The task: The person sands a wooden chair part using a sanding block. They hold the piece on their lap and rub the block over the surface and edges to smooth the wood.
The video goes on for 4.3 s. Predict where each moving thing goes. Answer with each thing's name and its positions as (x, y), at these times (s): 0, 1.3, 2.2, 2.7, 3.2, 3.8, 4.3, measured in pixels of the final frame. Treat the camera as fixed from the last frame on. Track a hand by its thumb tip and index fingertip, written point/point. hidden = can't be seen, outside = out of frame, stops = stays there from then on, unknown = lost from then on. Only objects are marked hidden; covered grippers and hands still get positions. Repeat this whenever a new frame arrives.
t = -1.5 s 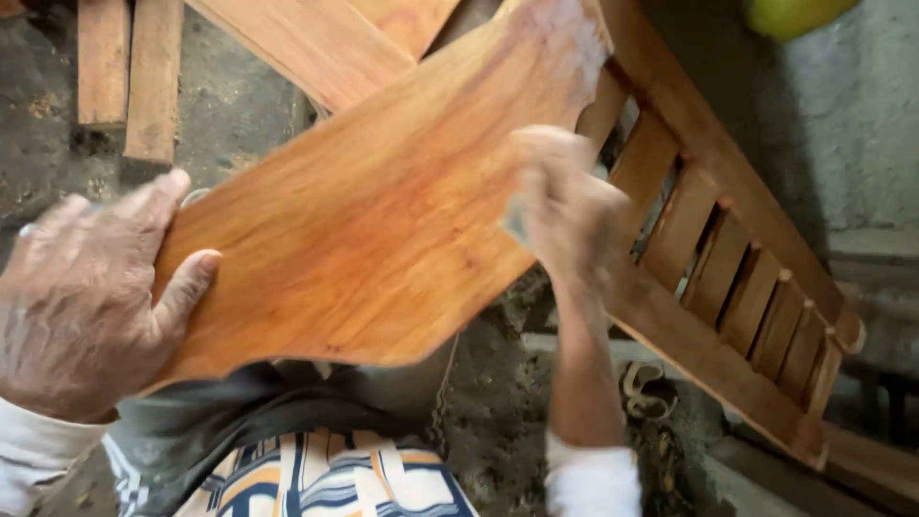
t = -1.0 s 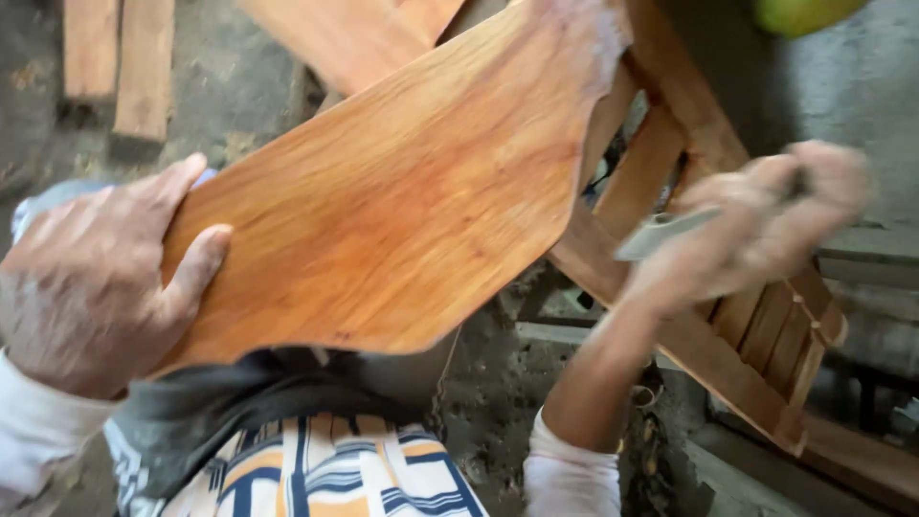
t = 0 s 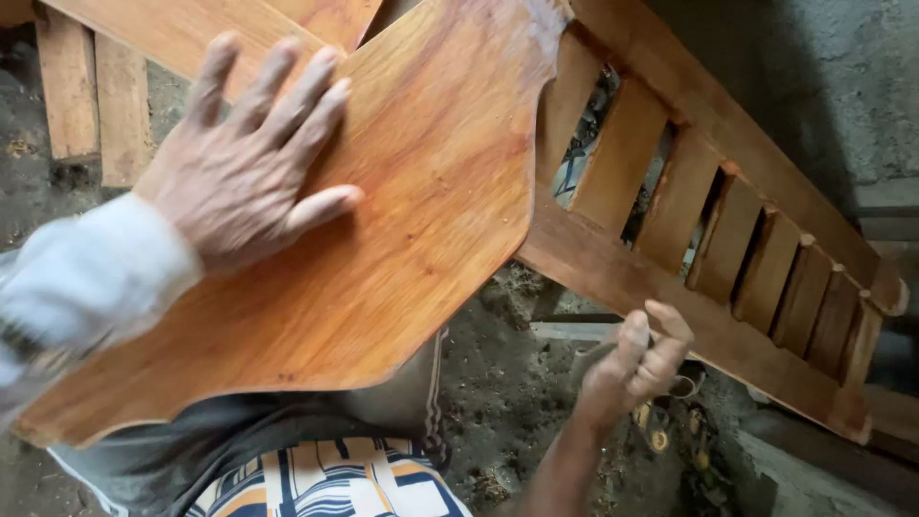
shaped wooden chair panel: (366, 237) (371, 237) (259, 240) (261, 238) (283, 215) (303, 221) (311, 219)
gray sanding block: (610, 352) (582, 352) (444, 333) (305, 302) (303, 299) (247, 311) hidden
left hand: (360, 210)/(344, 81) (543, 58)/outside (45, 383)/outside (45, 380)/outside (275, 335)/(302, 316) (274, 329)/(233, 322) (295, 292)/(243, 305)
right hand: (641, 318)/(644, 311) (623, 316)/(620, 307) (473, 276)/(475, 256) (423, 213)/(377, 158) (541, 135)/(493, 103) (426, 104)/(419, 83) (471, 97)/(446, 95)

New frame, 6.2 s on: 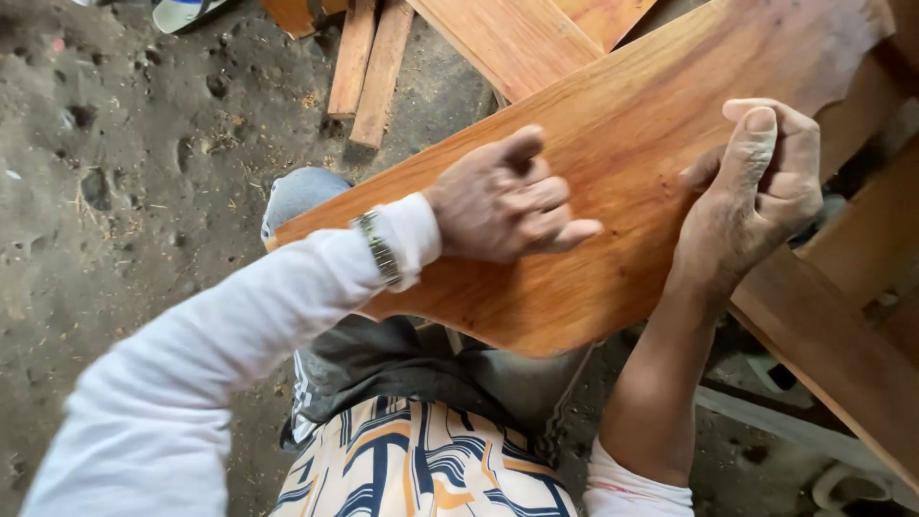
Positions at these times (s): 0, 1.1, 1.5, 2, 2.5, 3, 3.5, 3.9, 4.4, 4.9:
shaped wooden chair panel: (574, 187) (567, 201) (569, 199) (574, 191) (575, 187) (568, 195) (582, 165) (560, 209) (591, 192) (566, 208)
left hand: (588, 229)/(529, 228) (453, 291)/(403, 280) (417, 321)/(359, 299) (566, 281)/(505, 265) (558, 250)/(501, 245) (444, 309)/(394, 304) (628, 287)/(573, 269) (471, 314)/(419, 312) (629, 264)/(589, 249) (482, 355)/(435, 303)
right hand: (769, 113)/(732, 117) (765, 113)/(727, 119) (770, 113)/(736, 119) (771, 123)/(735, 126) (790, 120)/(751, 122) (793, 121)/(754, 124) (797, 113)/(758, 115) (804, 60)/(774, 73) (842, 71)/(794, 87) (847, 62)/(808, 78)

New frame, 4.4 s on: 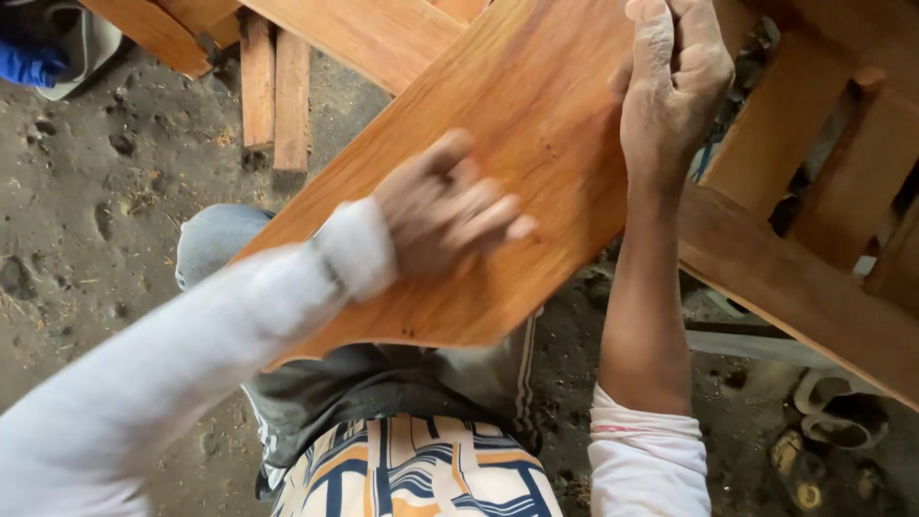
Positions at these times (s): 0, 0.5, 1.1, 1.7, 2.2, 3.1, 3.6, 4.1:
shaped wooden chair panel: (481, 165) (464, 186) (468, 158) (474, 187) (471, 171) (476, 179) (486, 171) (468, 178)
left hand: (527, 226)/(490, 220) (405, 348)/(352, 307) (598, 256)/(535, 220) (475, 356)/(424, 327) (583, 291)/(521, 271) (486, 297)/(434, 287) (539, 226)/(482, 213) (376, 315)/(331, 313)
right hand: (664, 1)/(632, 24) outside/(646, 14) (678, 5)/(659, 32) (672, 1)/(653, 30) (675, 3)/(656, 33) (679, 10)/(656, 49) outside/(663, 26) (668, 2)/outside

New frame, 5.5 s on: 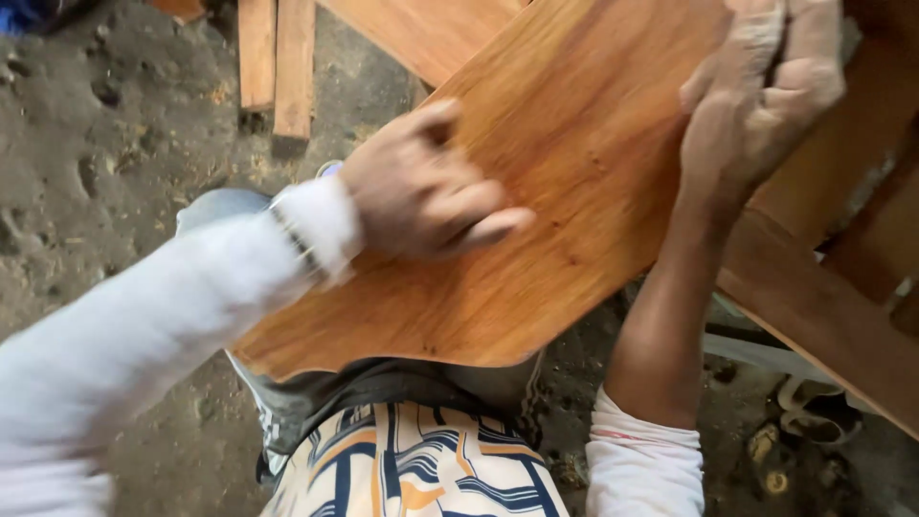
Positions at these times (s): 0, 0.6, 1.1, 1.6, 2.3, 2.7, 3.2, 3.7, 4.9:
shaped wooden chair panel: (510, 187) (501, 185) (493, 196) (509, 172) (460, 223) (458, 215) (424, 207) (444, 204) (414, 226)
gray sanding block: hidden hidden hidden hidden (517, 180) (481, 143) (514, 163) (517, 161) (405, 122)
left hand: (525, 220)/(460, 215) (405, 314)/(355, 316) (653, 91)/(581, 105) (558, 302)/(506, 295) (385, 121)/(394, 109) (214, 305)/(199, 266) (172, 311)/(176, 280) (255, 271)/(248, 242) (254, 346)/(213, 289)
right hand: outside (773, 1)/(735, 13) (782, 1)/(741, 14) outside/(734, 2) (650, 91)/(640, 72) (500, 131)/(533, 102) (559, 150)/(589, 127) (570, 149)/(563, 129) (542, 113)/(526, 84)

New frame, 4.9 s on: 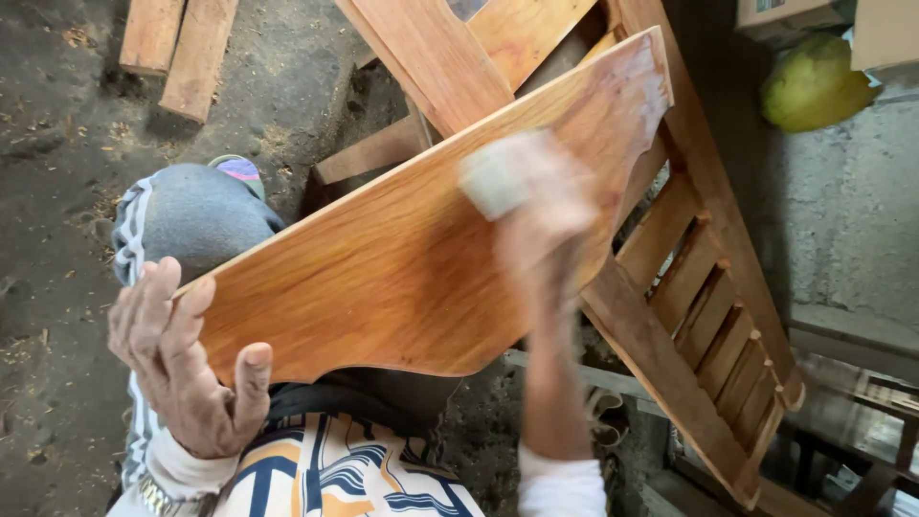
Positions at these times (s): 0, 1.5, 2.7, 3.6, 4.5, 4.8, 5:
shaped wooden chair panel: (438, 251) (424, 227) (432, 220) (428, 223) (431, 215) (444, 227) (426, 229)
gray sanding block: (503, 177) (467, 182) (625, 181) (609, 196) (425, 310) (525, 333) (574, 272)
left hand: (254, 354)/(204, 288) (202, 270)/(208, 195) (200, 266)/(210, 192) (196, 264)/(213, 198) (190, 266)/(201, 198) (179, 284)/(208, 208) (47, 229)/(90, 166)
right hand: (544, 183)/(540, 161) (474, 194)/(475, 146) (612, 197)/(604, 168) (584, 195)/(585, 169) (442, 298)/(439, 269) (524, 318)/(528, 299) (569, 267)/(567, 243)

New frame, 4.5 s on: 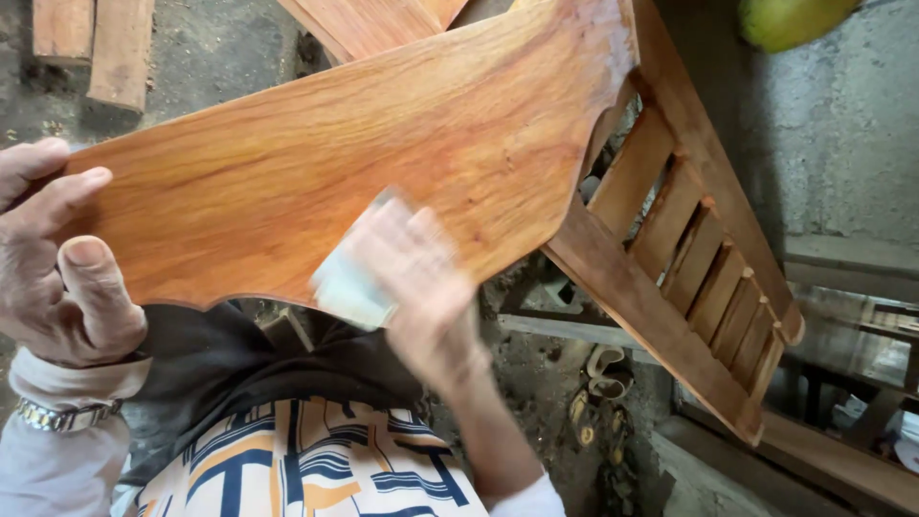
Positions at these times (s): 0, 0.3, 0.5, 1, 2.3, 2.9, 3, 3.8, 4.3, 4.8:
shaped wooden chair panel: (366, 172) (369, 180) (359, 188) (382, 192) (320, 206) (297, 187) (301, 189) (352, 199) (349, 211) (385, 157)
gray sanding block: (359, 273) (490, 286) (541, 211) (126, 324) (103, 281) (496, 67) (583, 23) (631, 56) (719, 196) (729, 128)
left hand: (82, 248)/(96, 176) (56, 266)/(95, 183) outside outside/(59, 155) outside/(37, 171) outside (4, 260)/outside (172, 292)/(94, 223) (182, 256)/(190, 219) (229, 310)/(173, 216)
right hand: (396, 263)/(384, 231) (490, 277)/(492, 256) (533, 218)/(527, 191) (168, 293)/(96, 300) (152, 253)/(72, 244) (513, 103)/(511, 72) (573, 37)/(585, 19) (626, 67)/(634, 72) (713, 197)/(709, 236) (686, 137)/(641, 165)

